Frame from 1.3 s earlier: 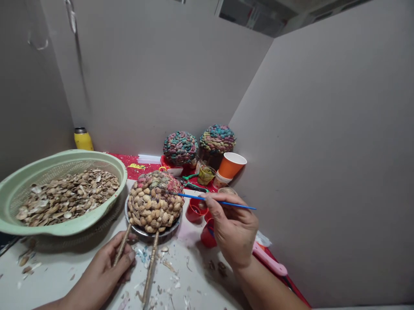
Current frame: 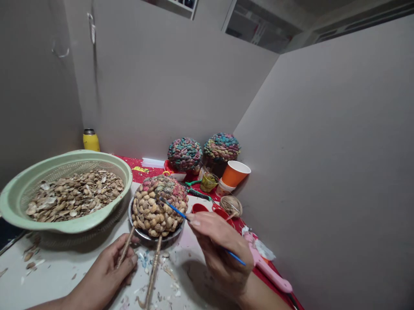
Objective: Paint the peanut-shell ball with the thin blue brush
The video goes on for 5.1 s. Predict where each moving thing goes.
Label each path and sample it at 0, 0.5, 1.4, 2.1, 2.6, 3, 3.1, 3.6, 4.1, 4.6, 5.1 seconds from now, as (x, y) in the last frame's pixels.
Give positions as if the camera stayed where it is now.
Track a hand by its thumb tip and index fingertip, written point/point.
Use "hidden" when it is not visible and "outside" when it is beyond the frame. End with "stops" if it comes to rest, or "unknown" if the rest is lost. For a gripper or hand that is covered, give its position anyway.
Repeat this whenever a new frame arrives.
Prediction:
thin blue paintbrush: (199, 227) (185, 225) (186, 231) (202, 245) (238, 261) (309, 272) (324, 285) (248, 245) (235, 246) (266, 244) (239, 222)
left hand: (139, 250)/(141, 247) (140, 250)/(139, 256) (141, 254)/(145, 246) (129, 238)/(122, 223) (113, 225)/(124, 229) outside/(159, 285) outside/(168, 292) (163, 300)/(178, 283) outside/(174, 300) (159, 299)/(173, 294) (164, 307)/(175, 297)
right hand: (197, 230)/(192, 226) (190, 231)/(178, 226) (187, 237)/(175, 229) (200, 245)/(190, 243) (227, 250)/(224, 251) (289, 269)/(290, 273) (292, 268)/(294, 273) (253, 244)/(243, 246) (235, 245)/(227, 241) (270, 240)/(262, 242) (251, 218)/(247, 221)

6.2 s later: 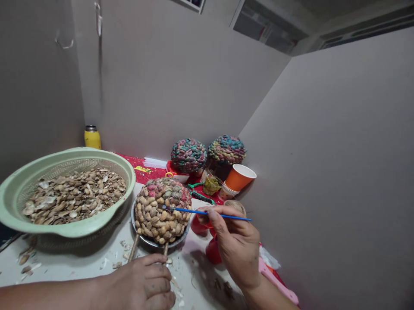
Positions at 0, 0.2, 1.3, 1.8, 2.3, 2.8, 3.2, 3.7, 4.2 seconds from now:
thin blue paintbrush: (206, 214) (216, 216) (202, 228) (211, 235) (197, 228) (192, 233) (195, 234) (187, 241) (188, 228)
left hand: (169, 307)/(175, 309) (169, 307)/(176, 307) (170, 308)/(174, 307) (172, 299)/(173, 298) (172, 305)/(174, 303) (171, 309)/(172, 307) (170, 309)/(173, 307) outside outside/(169, 309)
right hand: (209, 209)/(205, 213) (217, 211)/(213, 215) (202, 229)/(194, 224) (210, 236)/(203, 233) (198, 229)/(187, 226) (195, 241)/(179, 236) (196, 239)/(182, 234) (196, 247)/(180, 244) (188, 231)/(175, 227)

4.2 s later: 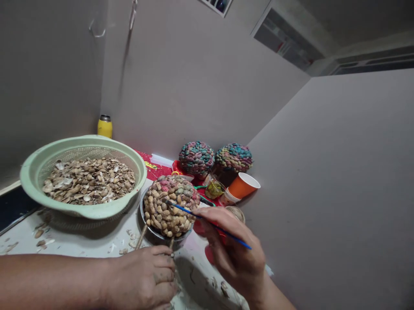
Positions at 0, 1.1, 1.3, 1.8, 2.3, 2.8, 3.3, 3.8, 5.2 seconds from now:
thin blue paintbrush: (206, 222) (208, 208) (248, 217) (292, 267) (244, 245) (285, 257) (227, 204) (232, 210) (230, 235)
left hand: (176, 306)/(172, 297) (173, 294)/(173, 293) (173, 302)/(173, 298) (167, 293)/(178, 296) (172, 303)/(177, 300) (170, 304)/(176, 299) (172, 303)/(179, 298) (172, 303)/(176, 299) (172, 299)/(181, 296)
right hand: (203, 226)/(196, 219) (206, 207)/(206, 202) (239, 213)/(241, 210) (294, 260)/(283, 264) (239, 240)/(238, 249) (289, 247)/(280, 251) (237, 196)/(230, 202) (234, 204)/(229, 210) (230, 236)/(230, 233)

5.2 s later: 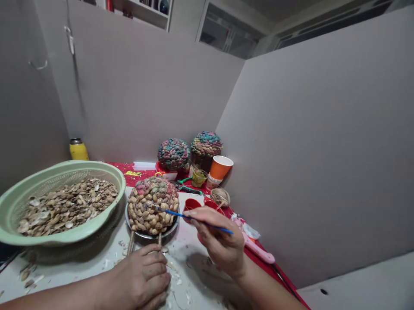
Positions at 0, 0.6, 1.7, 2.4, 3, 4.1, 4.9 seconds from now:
thin blue paintbrush: (193, 220) (275, 209) (236, 206) (224, 201) (189, 200) (197, 239) (200, 240)
left hand: (167, 294)/(174, 288) (162, 285)/(173, 281) (164, 289)/(173, 285) (167, 291)/(175, 285) stops
right hand: (195, 221)/(190, 218) (275, 203)/(265, 206) (234, 200)/(235, 204) (233, 192)/(233, 198) (194, 190)/(195, 197) (199, 240)/(194, 242) (205, 246)/(197, 245)

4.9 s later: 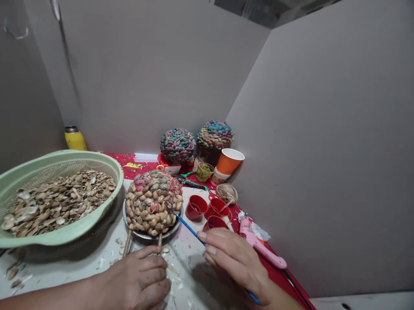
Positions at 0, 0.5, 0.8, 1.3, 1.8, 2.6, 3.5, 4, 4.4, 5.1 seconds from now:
thin blue paintbrush: (207, 247) (206, 251) (214, 253) (213, 256) (210, 247) (208, 251) (219, 250) (255, 194) (228, 200) (250, 192)
left hand: (167, 297)/(175, 291) (167, 296)/(175, 291) (166, 299)/(175, 291) (166, 299)/(176, 293) (167, 297)/(175, 290) (169, 292)/(171, 290) (168, 291)/(172, 287) (160, 286)/(170, 284) (164, 289)/(170, 285) (166, 291)/(172, 287)
right hand: (212, 255)/(203, 254) (213, 258)/(201, 257) (218, 260)/(207, 259) (213, 260)/(203, 262) (213, 251)/(208, 252) (219, 265)/(213, 256) (232, 264)/(226, 255) (256, 186)/(251, 195) (224, 194)/(226, 202) (246, 183)/(244, 189)

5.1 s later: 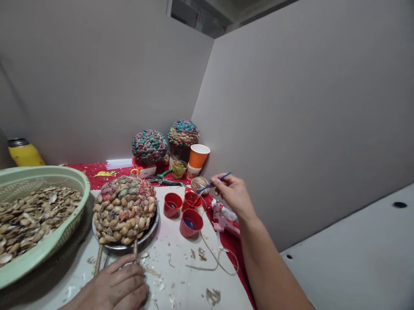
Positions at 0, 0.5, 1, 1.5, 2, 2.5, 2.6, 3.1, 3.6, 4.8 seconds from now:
thin blue paintbrush: (213, 183) (193, 193) (153, 223) (155, 240) (155, 245) (157, 252) (152, 254) (161, 254) (167, 243) (173, 222)
left hand: (143, 301)/(150, 294) (142, 306)/(150, 298) outside/(145, 309) outside/(143, 309) outside/(143, 308) outside/(144, 307) outside/(144, 307) outside/(144, 308) outside/(143, 308) (142, 308)/outside
right hand: (208, 176)/(209, 181) (202, 183)/(201, 188) (150, 221)/(146, 224) (156, 237)/(147, 240) (158, 241)/(145, 246) (163, 250)/(144, 256) (159, 252)/(138, 257) (165, 250)/(145, 254) (170, 239)/(156, 243) (177, 219)/(168, 218)

